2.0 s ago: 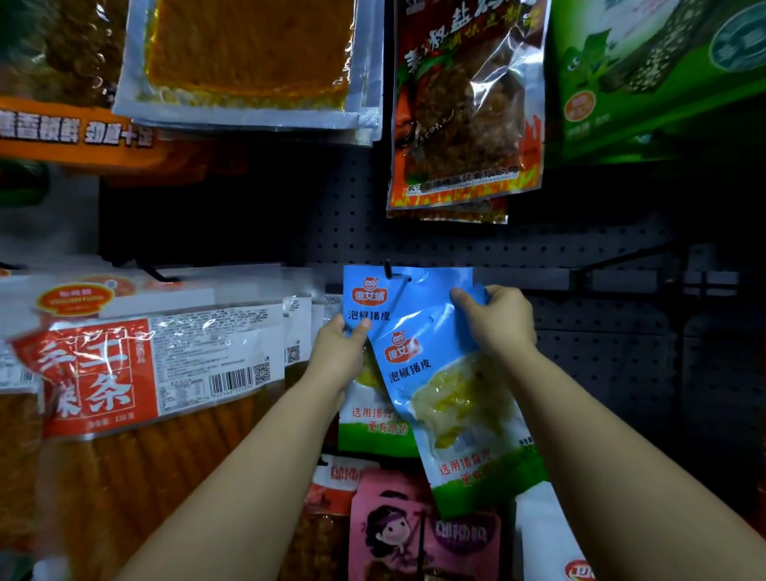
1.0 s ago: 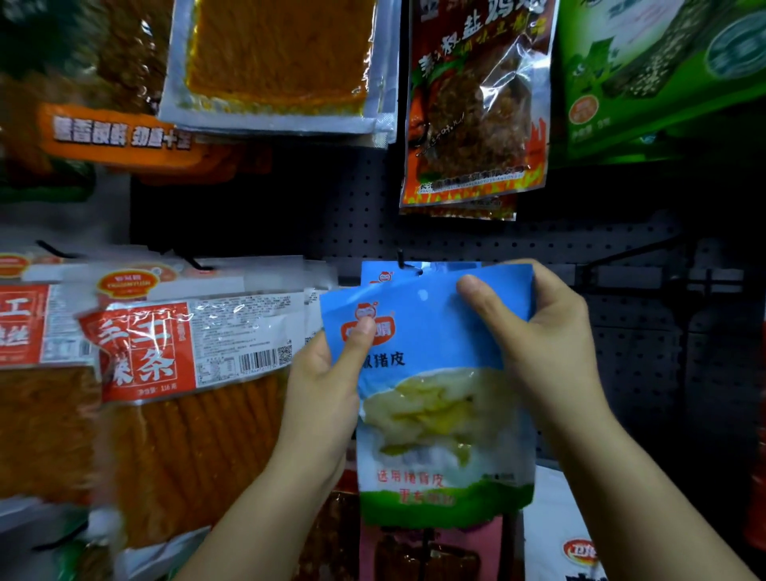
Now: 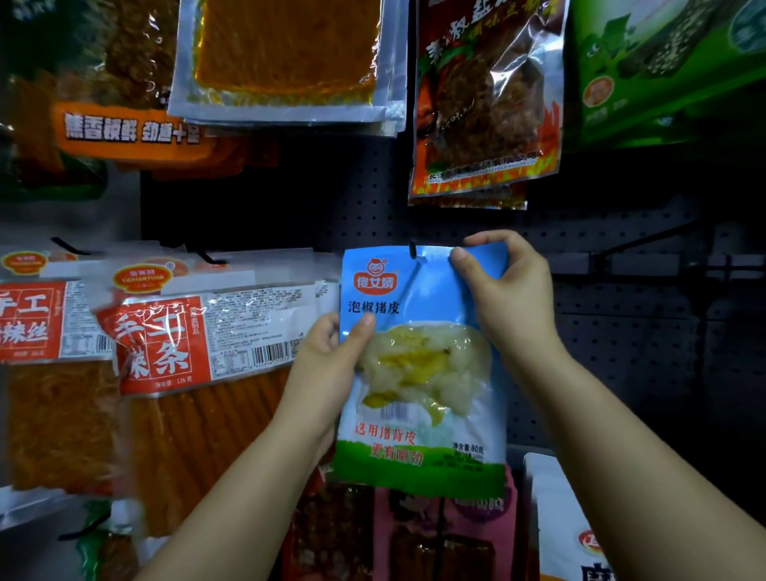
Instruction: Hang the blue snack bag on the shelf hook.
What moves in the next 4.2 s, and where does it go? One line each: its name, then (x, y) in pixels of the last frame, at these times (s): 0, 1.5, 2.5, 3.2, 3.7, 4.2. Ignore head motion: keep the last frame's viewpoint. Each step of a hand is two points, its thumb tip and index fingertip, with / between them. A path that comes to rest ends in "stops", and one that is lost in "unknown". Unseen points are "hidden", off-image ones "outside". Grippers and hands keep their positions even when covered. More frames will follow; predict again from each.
left hand: (374, 315)/(375, 316) (383, 492)/(390, 501) unknown
right hand: (456, 244)/(464, 244) (480, 472)/(488, 508) unknown

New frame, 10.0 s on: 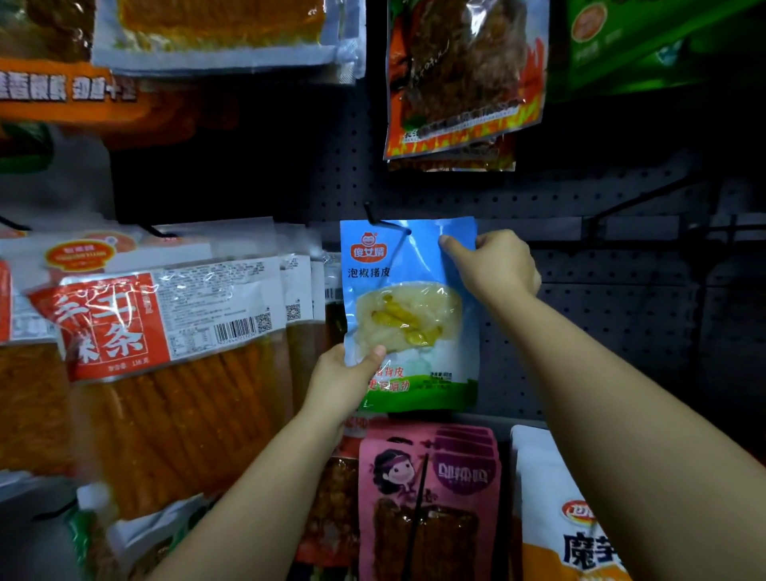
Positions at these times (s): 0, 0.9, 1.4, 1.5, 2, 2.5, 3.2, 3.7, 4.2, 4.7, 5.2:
blue snack bag: hidden hidden hidden hidden hidden hidden outside hidden outside outside (332, 338)
blue snack bag: hidden hidden hidden hidden hidden hidden hidden hidden hidden outside (425, 408)
left hand: (383, 344)/(382, 346) outside outside unknown
right hand: (447, 230)/(481, 262) outside unknown

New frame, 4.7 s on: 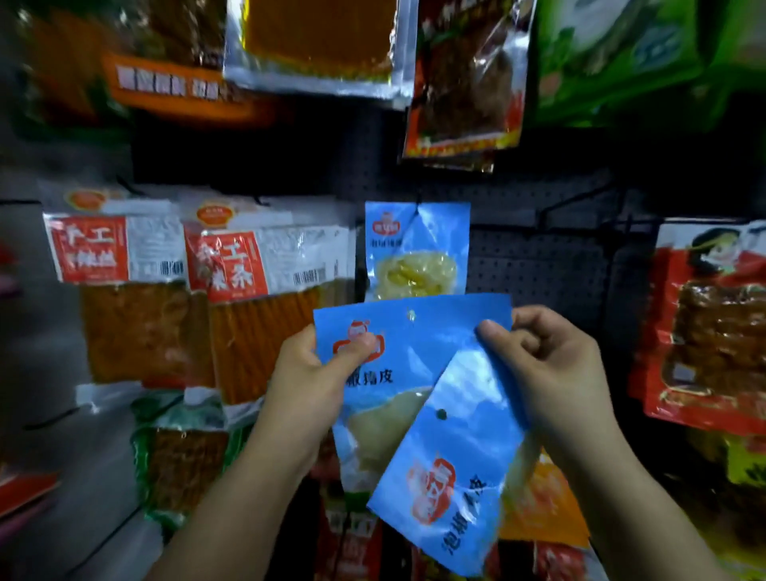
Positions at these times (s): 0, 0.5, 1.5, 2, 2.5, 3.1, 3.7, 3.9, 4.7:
blue snack bag: (395, 389) (401, 276) (404, 282) (408, 277) (422, 276) (416, 208) hidden hidden hidden
blue snack bag: (467, 461) (446, 325) (441, 323) (438, 317) (451, 325) (414, 314) (411, 293) (411, 299) (409, 289)
left hand: (374, 331)/(381, 329) (382, 202)/(386, 212) (391, 212)/(392, 219) (377, 243)/(372, 249) (403, 253)/(392, 230) (388, 238)/(392, 242) (383, 211)/(391, 225) (386, 222)/(391, 236) (385, 266)/(382, 276)
right hand: (478, 324)/(495, 341) (482, 205)/(491, 233) (469, 217)/(473, 238) (455, 217)/(462, 229) (480, 234)/(482, 256) (449, 210)/(460, 220) (451, 185)/(459, 198) (446, 198)/(453, 210) (447, 220)/(465, 226)

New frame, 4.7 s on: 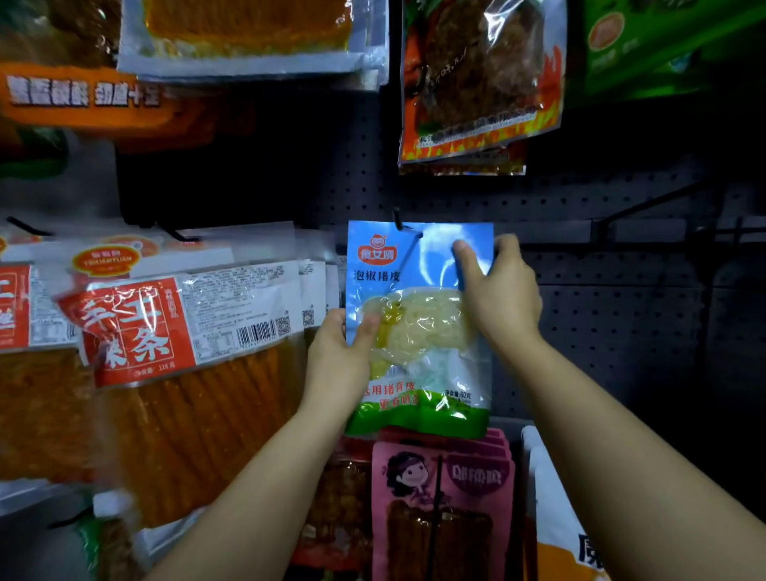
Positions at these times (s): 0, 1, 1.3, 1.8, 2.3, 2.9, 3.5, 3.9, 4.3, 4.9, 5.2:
blue snack bag: (419, 329) hidden hidden hidden hidden hidden hidden (418, 310) (418, 310) (418, 310) hidden
blue snack bag: hidden hidden hidden hidden hidden hidden hidden outside outside (345, 382) (348, 339)
blue snack bag: hidden hidden hidden hidden hidden hidden hidden outside outside (482, 466) (481, 418)
left hand: (376, 306)/(375, 318) outside unknown
right hand: (461, 238)/(489, 244) outside unknown

